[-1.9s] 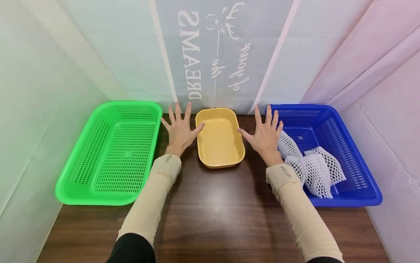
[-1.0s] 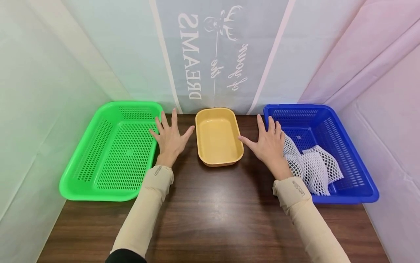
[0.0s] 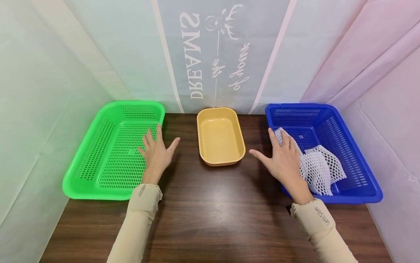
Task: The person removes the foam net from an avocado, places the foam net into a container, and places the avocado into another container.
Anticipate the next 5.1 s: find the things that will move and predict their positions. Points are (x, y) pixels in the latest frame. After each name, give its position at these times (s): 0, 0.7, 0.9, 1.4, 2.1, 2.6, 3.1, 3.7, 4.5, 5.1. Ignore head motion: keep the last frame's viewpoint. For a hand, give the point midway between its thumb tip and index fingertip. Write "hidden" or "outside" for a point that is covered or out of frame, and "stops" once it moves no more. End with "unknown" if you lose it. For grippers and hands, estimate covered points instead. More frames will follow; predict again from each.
dark green avocado: (318, 172) (318, 172) (318, 172) (318, 172) (318, 172) (318, 172) (314, 168) (311, 170) (314, 164) (310, 155)
white foam net: (318, 173) (318, 173) (318, 173) (318, 173) (318, 173) (318, 173) (312, 167) (309, 168) (312, 161) (307, 150)
left hand: (170, 130) (161, 144) (157, 147) (157, 150) (157, 151) (157, 152) (158, 156) (157, 166) stops
right hand: (265, 140) (285, 142) (289, 144) (297, 149) (315, 156) (318, 165) (320, 170) (315, 173) (320, 165) (314, 155)

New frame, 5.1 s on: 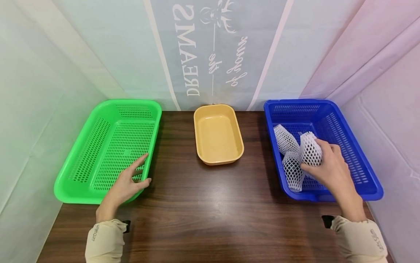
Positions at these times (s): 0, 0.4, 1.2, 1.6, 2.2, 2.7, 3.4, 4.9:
dark green avocado: (312, 153) (304, 152) (292, 152) (283, 153) (275, 155) (268, 160) (247, 175) (226, 191)
white foam net: (310, 150) (303, 149) (291, 150) (281, 152) (273, 152) (266, 158) (245, 173) (223, 190)
left hand: (150, 168) (150, 168) (151, 168) (152, 169) (152, 168) (151, 168) (159, 167) (192, 177)
right hand: (314, 153) (306, 150) (294, 150) (285, 152) (281, 155) (272, 163) (252, 178) (231, 193)

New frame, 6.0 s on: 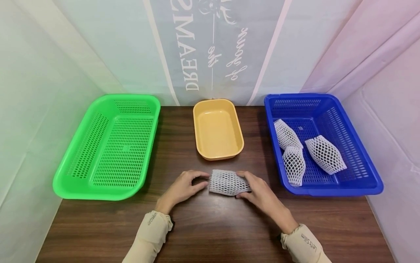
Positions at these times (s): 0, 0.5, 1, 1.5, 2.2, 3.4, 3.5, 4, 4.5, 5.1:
dark green avocado: (230, 183) (230, 183) (226, 183) (221, 183) (212, 182) (197, 173) (196, 171) (189, 168) (178, 163) (163, 157)
white foam net: (228, 183) (230, 183) (228, 183) (227, 183) (226, 183) (232, 172) (231, 170) (232, 157) (231, 145) (231, 133)
left hand: (211, 182) (217, 181) (219, 183) (219, 184) (218, 184) (201, 175) (199, 173) (192, 170) (180, 165) (163, 161)
right hand: (241, 187) (242, 188) (241, 188) (242, 187) (245, 186) (251, 178) (250, 175) (249, 162) (246, 150) (244, 141)

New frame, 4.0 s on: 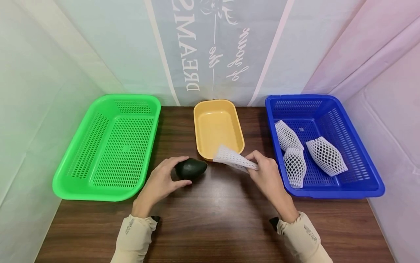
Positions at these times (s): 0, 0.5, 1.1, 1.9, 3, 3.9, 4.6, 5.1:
dark green avocado: (190, 169) (178, 164) (162, 158) (139, 156) (130, 164) (131, 168) (130, 168) (133, 170)
white foam net: (233, 159) (232, 146) (231, 134) (226, 126) (222, 115) (219, 125) (222, 126) (222, 126)
left hand: (192, 171) (180, 166) (163, 161) (140, 159) (130, 166) (132, 170) (131, 166) (132, 161)
right hand: (250, 163) (247, 152) (244, 142) (239, 132) (234, 119) (231, 117) (240, 122) (248, 125)

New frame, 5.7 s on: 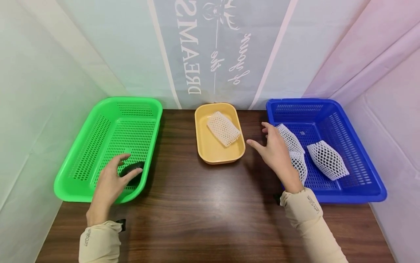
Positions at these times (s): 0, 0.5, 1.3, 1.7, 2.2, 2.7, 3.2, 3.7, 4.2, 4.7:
left hand: (136, 162) (143, 163) (150, 166) stops
right hand: (260, 131) (273, 133) (302, 144) (304, 154) (302, 159) (301, 163) (299, 166) (299, 169) (300, 167) (304, 161)

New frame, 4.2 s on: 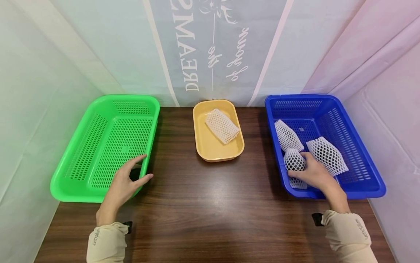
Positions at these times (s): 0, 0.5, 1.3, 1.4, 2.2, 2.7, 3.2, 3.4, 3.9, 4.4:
avocado in white foam net: (295, 164) (298, 158) (295, 146) (293, 146) (276, 147) (262, 153) (247, 164) (240, 170) (232, 178) (224, 184)
left hand: (150, 167) (150, 167) (150, 168) (150, 168) (151, 166) (152, 166) (155, 168) (158, 168) (165, 170) (181, 174)
right hand: (299, 164) (303, 158) (298, 144) (296, 144) (283, 150) (269, 155) (254, 166) (248, 172) (238, 180) (231, 186)

